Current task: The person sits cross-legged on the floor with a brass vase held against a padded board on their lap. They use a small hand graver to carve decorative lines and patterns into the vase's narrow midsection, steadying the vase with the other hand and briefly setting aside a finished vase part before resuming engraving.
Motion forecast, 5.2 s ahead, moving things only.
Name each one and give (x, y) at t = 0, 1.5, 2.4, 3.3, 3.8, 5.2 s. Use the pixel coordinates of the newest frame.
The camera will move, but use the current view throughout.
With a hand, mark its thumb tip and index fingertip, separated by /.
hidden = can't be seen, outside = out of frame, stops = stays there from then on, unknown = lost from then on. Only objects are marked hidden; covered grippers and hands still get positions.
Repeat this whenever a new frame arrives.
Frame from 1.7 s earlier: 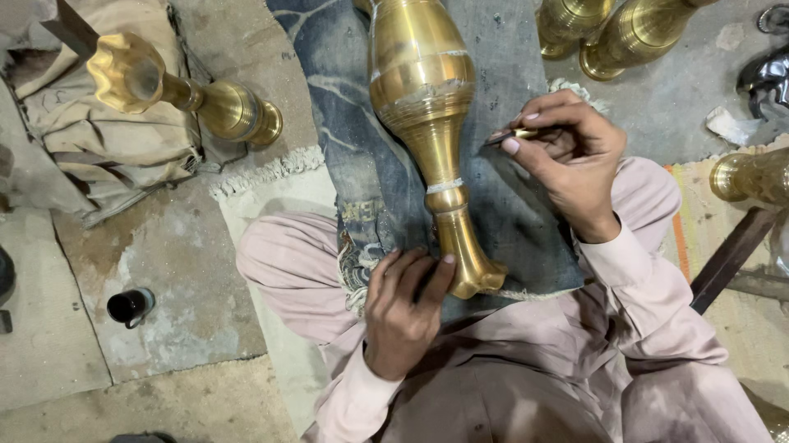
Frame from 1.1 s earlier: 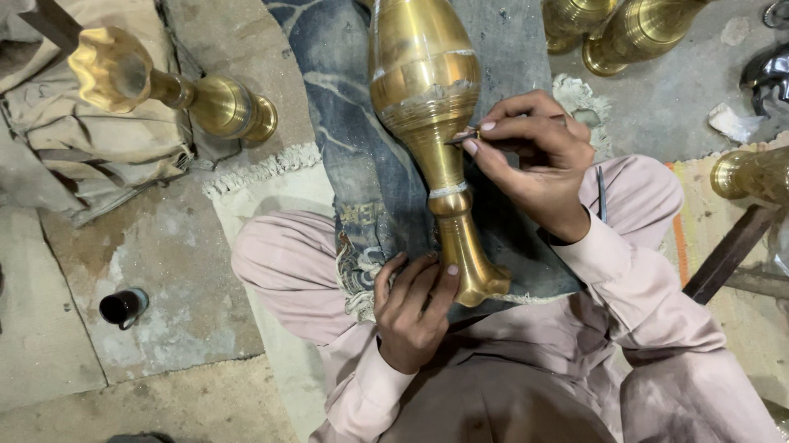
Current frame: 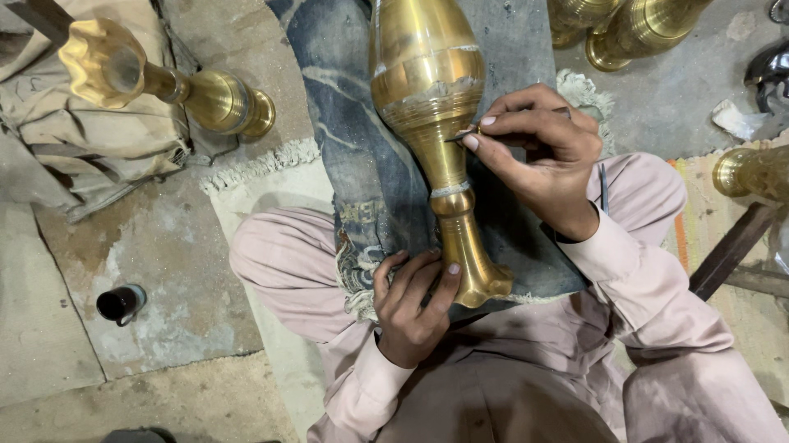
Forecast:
small hand graver: (496, 128) (500, 135) (562, 124) (494, 123) (488, 122) (494, 114)
right hand: (473, 138)/(485, 124) (474, 149)/(485, 138) (535, 138)/(548, 121) (459, 139)/(464, 120) (456, 135)/(460, 122) (460, 139)/(464, 127)

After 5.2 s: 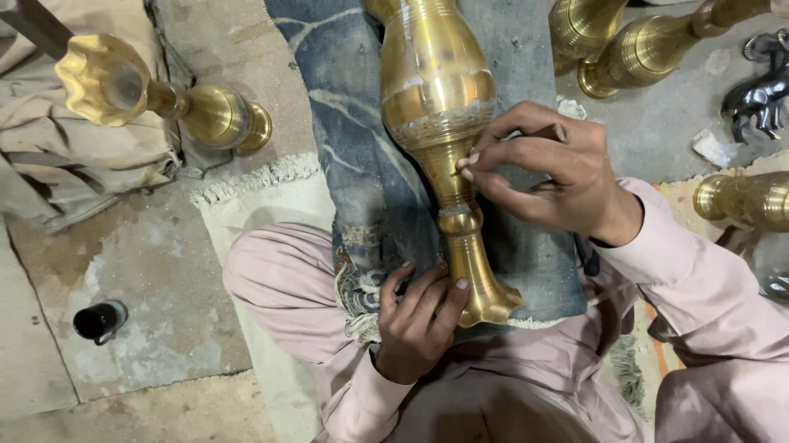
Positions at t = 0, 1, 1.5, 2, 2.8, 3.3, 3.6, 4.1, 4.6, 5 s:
left hand: (460, 295)/(461, 278) (445, 291)/(461, 280) stops
right hand: (474, 172)/(479, 161) (480, 180)/(486, 165) (481, 181)/(485, 166) (478, 180)/(487, 162) (480, 171)/(491, 146) (471, 164)/(489, 147) (472, 161)/(487, 148) (476, 170)/(489, 158) stops

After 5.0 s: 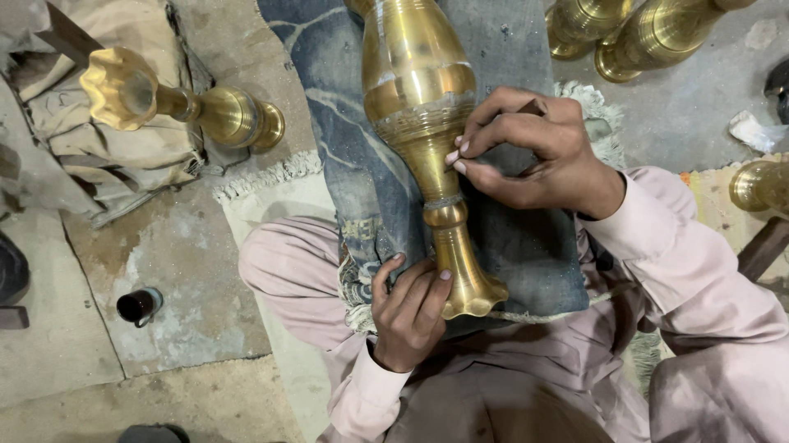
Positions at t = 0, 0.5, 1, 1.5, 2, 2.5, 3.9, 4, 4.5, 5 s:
small hand graver: (493, 134) (491, 135) (505, 133) (542, 172) (506, 164) (501, 165) (498, 170) (499, 173) (497, 179) (496, 180)
left hand: (434, 282)/(445, 268) (434, 282)/(444, 269) (443, 287)/(449, 273) (446, 301)/(458, 288) (440, 303)/(449, 284) (445, 305)/(453, 285) (470, 304)/(454, 289) (469, 301)/(454, 288) (459, 297)/(455, 288) (460, 297)/(455, 288)
right hand: (462, 163)/(470, 149) (460, 162)/(469, 148) (471, 162)/(477, 146) (524, 180)/(537, 164) (487, 172)/(501, 150) (484, 170)/(494, 158) (486, 173)/(495, 164) (486, 177)/(495, 169) (483, 183)/(492, 178) (483, 184)/(494, 179)

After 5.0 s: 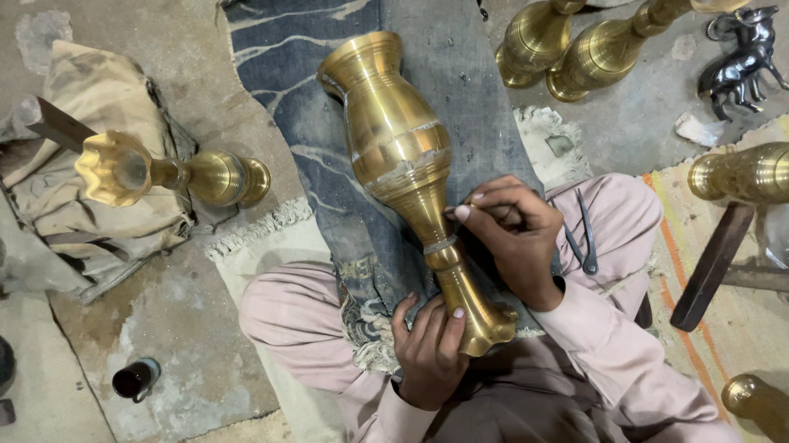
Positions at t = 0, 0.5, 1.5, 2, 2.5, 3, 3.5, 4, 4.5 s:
small hand graver: (478, 207) (478, 211) (479, 196) (476, 197) (476, 203) (475, 203) (475, 207) (478, 209) (546, 219)
right hand: (467, 212)/(476, 206) (465, 216)/(475, 211) (467, 199)/(473, 190) (465, 202)/(471, 192) (462, 206)/(469, 200) (461, 209)/(471, 200) (459, 211)/(470, 204) (464, 213)/(472, 203) (528, 224)/(544, 210)

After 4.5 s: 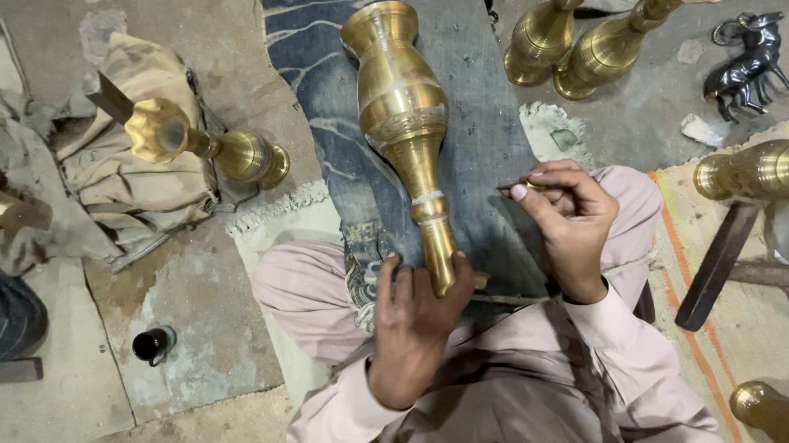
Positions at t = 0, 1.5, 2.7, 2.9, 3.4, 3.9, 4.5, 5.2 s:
small hand graver: (536, 186) (462, 144) (450, 139) (451, 138) (456, 134) (458, 134) (459, 140) (467, 133)
left hand: (456, 282)/(461, 258) (449, 275)/(454, 254) (451, 272)/(450, 255) stops
right hand: (520, 191)/(535, 178) (443, 161)/(443, 131) (428, 153)/(428, 141) (431, 156)/(429, 146) (433, 157)/(433, 148) (438, 161)/(433, 147) (438, 164)/(440, 150) (445, 169)/(447, 154)

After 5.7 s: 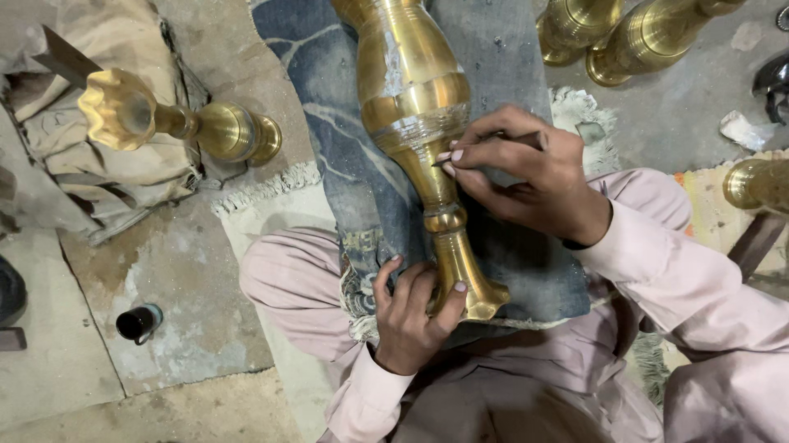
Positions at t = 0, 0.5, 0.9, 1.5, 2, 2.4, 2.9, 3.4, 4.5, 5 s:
small hand graver: (488, 151) (481, 153) (486, 148) (486, 145) (486, 148) (490, 145) (513, 145) (522, 171) (496, 164) (496, 164)
left hand: (460, 288)/(458, 284) (456, 289)/(459, 284) (458, 289)/(459, 284) (457, 288)/(459, 283) (457, 288)/(457, 284) (455, 287)/(458, 284) (450, 296)/(458, 278) (449, 318)/(457, 292) (449, 315)/(462, 290) (448, 310)/(463, 291)
right hand: (453, 168)/(459, 154) (448, 165)/(456, 152) (454, 169)/(457, 155) (457, 169)/(458, 154) (459, 173)/(459, 159) (459, 174)/(463, 161) (483, 161)/(488, 150) (506, 183)/(524, 158) (483, 168)/(493, 157) (484, 168)/(492, 160)

